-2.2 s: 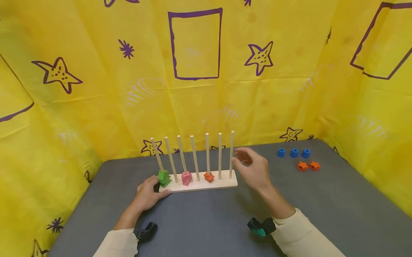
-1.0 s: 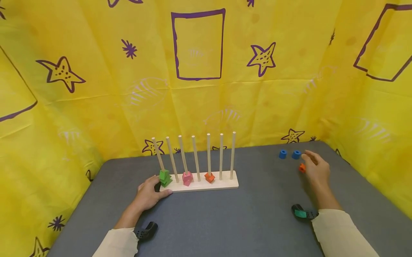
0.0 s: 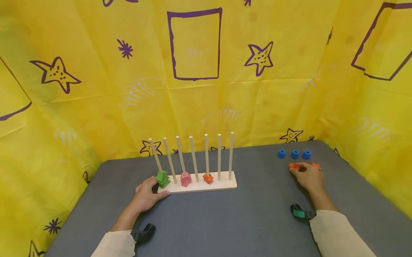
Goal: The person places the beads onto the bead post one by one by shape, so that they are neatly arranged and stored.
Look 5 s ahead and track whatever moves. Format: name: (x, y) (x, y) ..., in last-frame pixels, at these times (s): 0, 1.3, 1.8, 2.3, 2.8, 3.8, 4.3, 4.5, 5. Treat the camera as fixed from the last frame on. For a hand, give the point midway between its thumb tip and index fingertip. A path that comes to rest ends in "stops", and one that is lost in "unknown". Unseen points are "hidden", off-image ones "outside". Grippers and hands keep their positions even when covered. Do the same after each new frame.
orange star bead: (294, 167) (277, 144) (258, 131) (237, 120) (214, 120) (205, 134) (205, 139) (206, 142) (206, 152)
right hand: (293, 167) (276, 141) (257, 129) (235, 117) (211, 118) (201, 131) (203, 136) (203, 139) (204, 150)

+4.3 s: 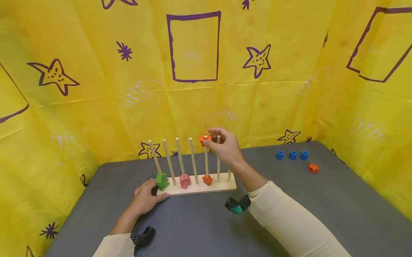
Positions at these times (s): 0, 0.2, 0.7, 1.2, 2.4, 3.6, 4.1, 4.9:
orange star bead: (205, 141) (206, 143) (206, 154) (206, 161) (207, 174) stops
right hand: (203, 137) (203, 140) (204, 151) (202, 158) (205, 170) (283, 138) (316, 141) (320, 160)

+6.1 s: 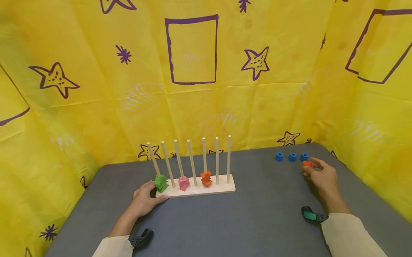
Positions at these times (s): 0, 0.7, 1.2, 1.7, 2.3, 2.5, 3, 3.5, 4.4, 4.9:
orange star bead: (307, 166) (296, 152) (282, 138) (253, 129) (227, 128) (222, 128) (207, 130) (205, 135) (205, 151) (206, 162)
right hand: (308, 162) (295, 150) (282, 136) (251, 126) (224, 126) (217, 126) (201, 128) (197, 132) (200, 148) (201, 159)

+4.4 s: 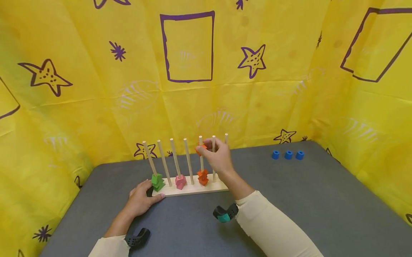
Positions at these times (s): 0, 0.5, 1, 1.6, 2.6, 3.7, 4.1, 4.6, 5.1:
orange star bead: (202, 150) (202, 161) (203, 168) stops
blue cylindrical bead: (276, 155) (276, 155) (276, 155) (276, 155) hidden (270, 157) (264, 149) (254, 141) (243, 133)
right hand: (197, 147) (198, 158) (199, 165) (208, 163) (270, 138) (269, 154) (262, 145) (253, 139) (241, 131)

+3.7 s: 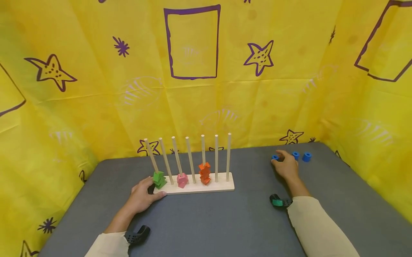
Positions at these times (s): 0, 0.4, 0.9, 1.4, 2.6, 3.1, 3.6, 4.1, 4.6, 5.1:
blue cylindrical bead: (275, 158) (269, 150) (258, 142) (247, 134) (230, 137) (229, 144) (229, 153) (228, 163) (228, 173) (228, 177)
right hand: (274, 154) (268, 146) (257, 139) (246, 131) (226, 135) (226, 143) (226, 153) (224, 164) (223, 173) (224, 177)

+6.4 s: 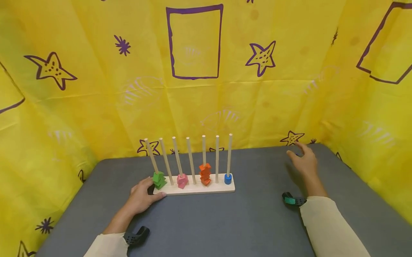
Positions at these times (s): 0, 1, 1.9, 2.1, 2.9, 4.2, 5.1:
blue cylindrical bead: hidden (285, 161) (279, 145) (276, 139) (239, 128) (229, 152) (228, 170)
right hand: (293, 146) (283, 158) (278, 140) (274, 135) (236, 126) (225, 152) (223, 171)

